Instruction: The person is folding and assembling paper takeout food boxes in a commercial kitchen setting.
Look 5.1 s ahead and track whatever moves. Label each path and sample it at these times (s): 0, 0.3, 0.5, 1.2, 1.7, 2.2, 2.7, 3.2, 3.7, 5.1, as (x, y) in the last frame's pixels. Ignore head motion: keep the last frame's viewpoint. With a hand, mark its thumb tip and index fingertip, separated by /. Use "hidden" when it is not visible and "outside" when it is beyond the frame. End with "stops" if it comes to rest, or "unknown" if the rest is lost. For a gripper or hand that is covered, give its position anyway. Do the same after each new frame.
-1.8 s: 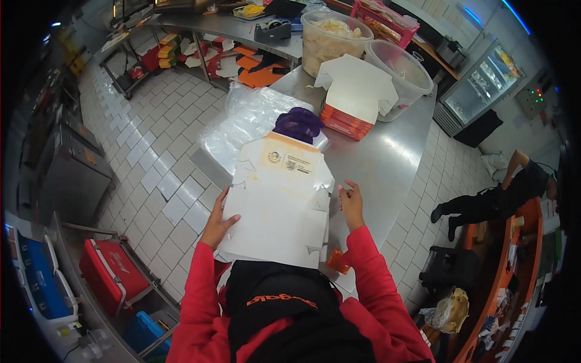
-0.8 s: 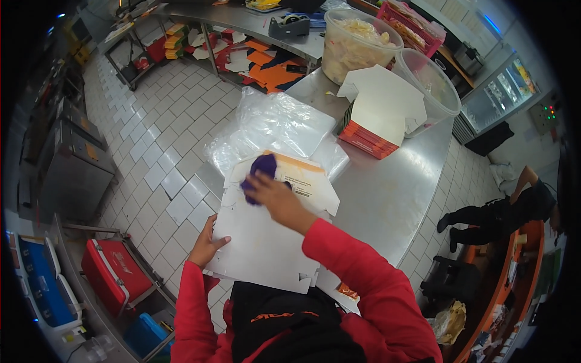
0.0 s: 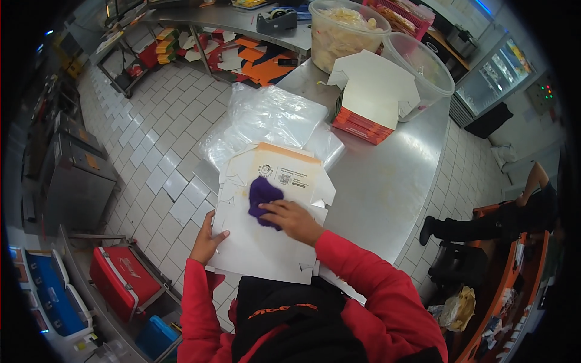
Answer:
stack of flat takeout box blanks: (269, 218) (270, 214) (274, 214) (270, 216) (267, 213) (267, 211) (272, 200) (274, 206) (276, 208) (279, 211)
purple cloth: (265, 200) (337, 174) (286, 182) (244, 162) (262, 135) (296, 135) (278, 257) (337, 177) (283, 196) (236, 162)
left hand: (229, 234)/(219, 210) (229, 232)/(219, 208) (235, 231)/(224, 207) (231, 232)/(219, 209) (229, 229)/(217, 208) (231, 224)/(221, 209) (232, 217)/(228, 203) (233, 224)/(227, 208) (237, 228)/(231, 214) (245, 226)/(234, 212)
right hand: (281, 220)/(265, 216) (339, 186)/(333, 168) (287, 210)/(277, 194) (254, 186)/(237, 178) (271, 144)/(263, 131) (303, 149)/(295, 128) (297, 268)/(287, 267) (347, 196)/(332, 187) (296, 215)/(280, 212) (246, 174)/(234, 171)

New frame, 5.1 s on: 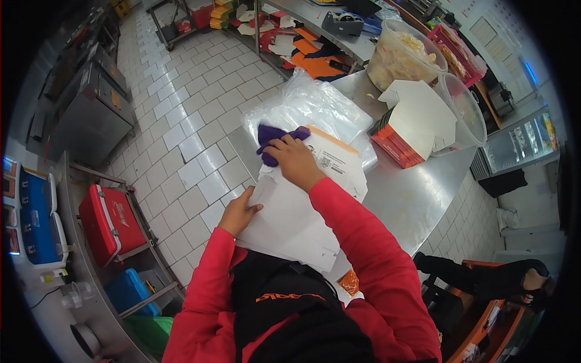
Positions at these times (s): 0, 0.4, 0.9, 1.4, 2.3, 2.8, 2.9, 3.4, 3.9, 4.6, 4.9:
stack of flat takeout box blanks: (300, 201) (294, 203) (300, 196) (298, 206) (274, 189) (256, 170) (249, 175) (257, 166) (287, 184) (393, 215) (381, 236)
purple cloth: (276, 142) (343, 120) (260, 230) (282, 170) (393, 191) (403, 193) (422, 209) (371, 217) (444, 211) (428, 188) (428, 188)
left hand: (262, 206)/(256, 189) (259, 209)/(254, 191) (251, 188)/(255, 185) (257, 197)/(259, 188) (223, 191)/(223, 179) (195, 174)/(198, 163) (187, 180)/(188, 168) (196, 170)/(197, 158) (220, 191)/(220, 174) (336, 205)/(338, 175) (346, 207)/(352, 193)
right hand: (281, 156)/(270, 149) (346, 137)/(347, 114) (277, 254)/(262, 250) (296, 195)/(277, 181) (400, 197)/(407, 183) (399, 210)/(400, 197) (415, 217)/(418, 208) (363, 240)/(363, 225) (446, 213)/(456, 204) (423, 251)/(431, 239) (409, 247)/(416, 236)

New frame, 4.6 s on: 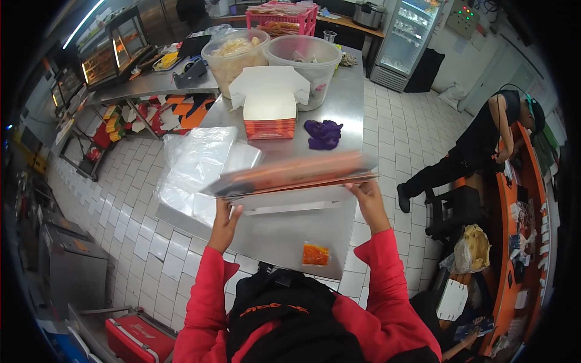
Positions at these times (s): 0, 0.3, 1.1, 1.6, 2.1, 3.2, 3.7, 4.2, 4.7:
stack of flat takeout box blanks: (290, 179) (304, 202) (282, 182) (215, 259) (198, 292) (290, 182) (290, 184) (293, 184) (197, 235)
left hand: (241, 207)/(229, 186) (256, 203)/(250, 189) (238, 190)/(228, 181) (158, 256)/(128, 227) (143, 302)/(143, 284) (235, 203)/(231, 186) (235, 195)/(232, 184) (246, 195)/(244, 189) (152, 218)/(129, 186)
right hand: (348, 183)/(350, 167) (339, 189)/(340, 176) (329, 186)/(334, 173) (242, 253)/(237, 211) (224, 312)/(211, 238) (335, 181)/(353, 158) (338, 182)/(345, 171) (339, 199)/(341, 202) (237, 227)/(241, 219)

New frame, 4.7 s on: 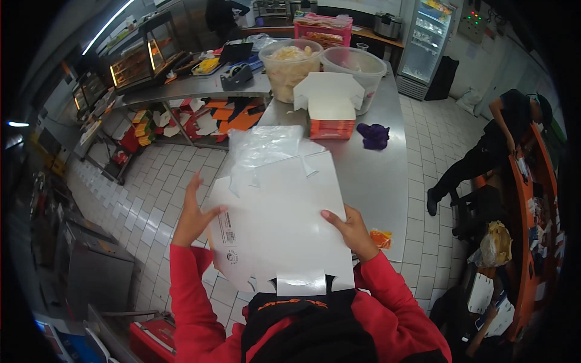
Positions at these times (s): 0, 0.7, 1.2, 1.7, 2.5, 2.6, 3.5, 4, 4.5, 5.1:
stack of flat takeout box blanks: (280, 222) (264, 256) (273, 267) (232, 212) (285, 250) (283, 247) (287, 263) (281, 264) (288, 245) (342, 202)
left hand: (224, 209)/(198, 175) (271, 223)/(270, 213) (285, 249)/(269, 222) (192, 188)/(177, 180) (247, 238)/(247, 204) (247, 237)/(252, 207) (249, 199)/(271, 197) (252, 225)/(275, 219) (251, 205)/(270, 189) (333, 179)/(328, 174)
right hand: (326, 210)/(322, 206) (293, 203)/(291, 205) (290, 205)/(283, 209) (318, 239)/(283, 224) (314, 232)/(319, 220) (313, 228)/(317, 216) (288, 234)/(288, 234) (291, 203)/(296, 207) (289, 188)/(294, 192) (362, 198)/(372, 189)

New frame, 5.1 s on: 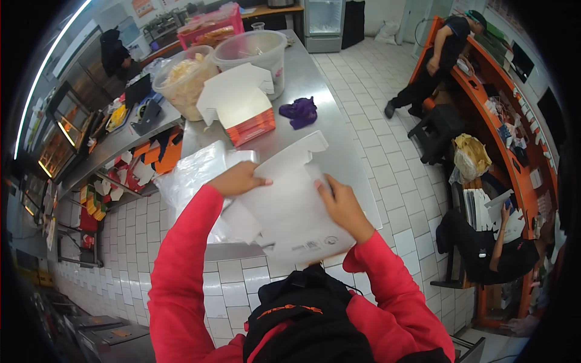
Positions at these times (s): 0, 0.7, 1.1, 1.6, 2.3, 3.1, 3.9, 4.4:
stack of flat takeout box blanks: (292, 201) (306, 179) (306, 178) (319, 188) (315, 191) (319, 194) (318, 204) (316, 200)
orange sauce packet: (348, 231) (350, 227) (360, 217) (339, 126) (325, 132) stops
left hand: (272, 181)/(267, 176) (279, 146)/(281, 143) (275, 154)/(285, 148) (300, 168)/(310, 166) (309, 182)/(307, 171) (314, 176)/(301, 168) (307, 229)/(322, 203) (312, 231)/(323, 213)
right hand: (310, 191)/(317, 173) (361, 214)/(365, 213) (371, 206)/(374, 207) (362, 126)/(365, 124) (326, 197)/(327, 182) (307, 235)/(304, 216) (306, 228)/(306, 213) (305, 241)/(311, 233)

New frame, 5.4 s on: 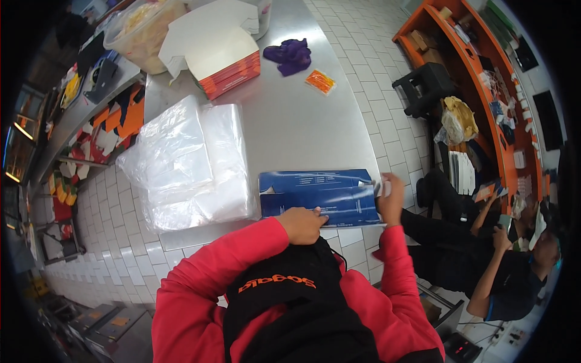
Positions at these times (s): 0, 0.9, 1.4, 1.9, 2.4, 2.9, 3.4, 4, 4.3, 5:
stack of flat takeout box blanks: (319, 199) (311, 199) (319, 123) (305, 164) (305, 181) stops
single white and blue box blank: hidden hidden hidden (305, 164) (303, 174) (277, 221) (289, 191) (297, 172) (296, 171) (302, 171)
left hand: (313, 232)/(325, 217) (320, 236)/(326, 218) (277, 119)/(272, 104) (258, 197)/(250, 169) (249, 213)/(249, 198) (232, 229)/(220, 223) (216, 209)/(214, 204) (245, 206)/(244, 203) (243, 205)/(243, 201) (245, 218)/(249, 197)
right hand: (377, 182)/(379, 174) (290, 150)/(285, 138) (359, 134)/(362, 111) (309, 215)/(299, 203) (309, 187)/(314, 183) (281, 227)/(288, 220) (320, 226)/(323, 226) (290, 223)/(287, 211) (292, 217)/(287, 210) (285, 210)/(286, 197)

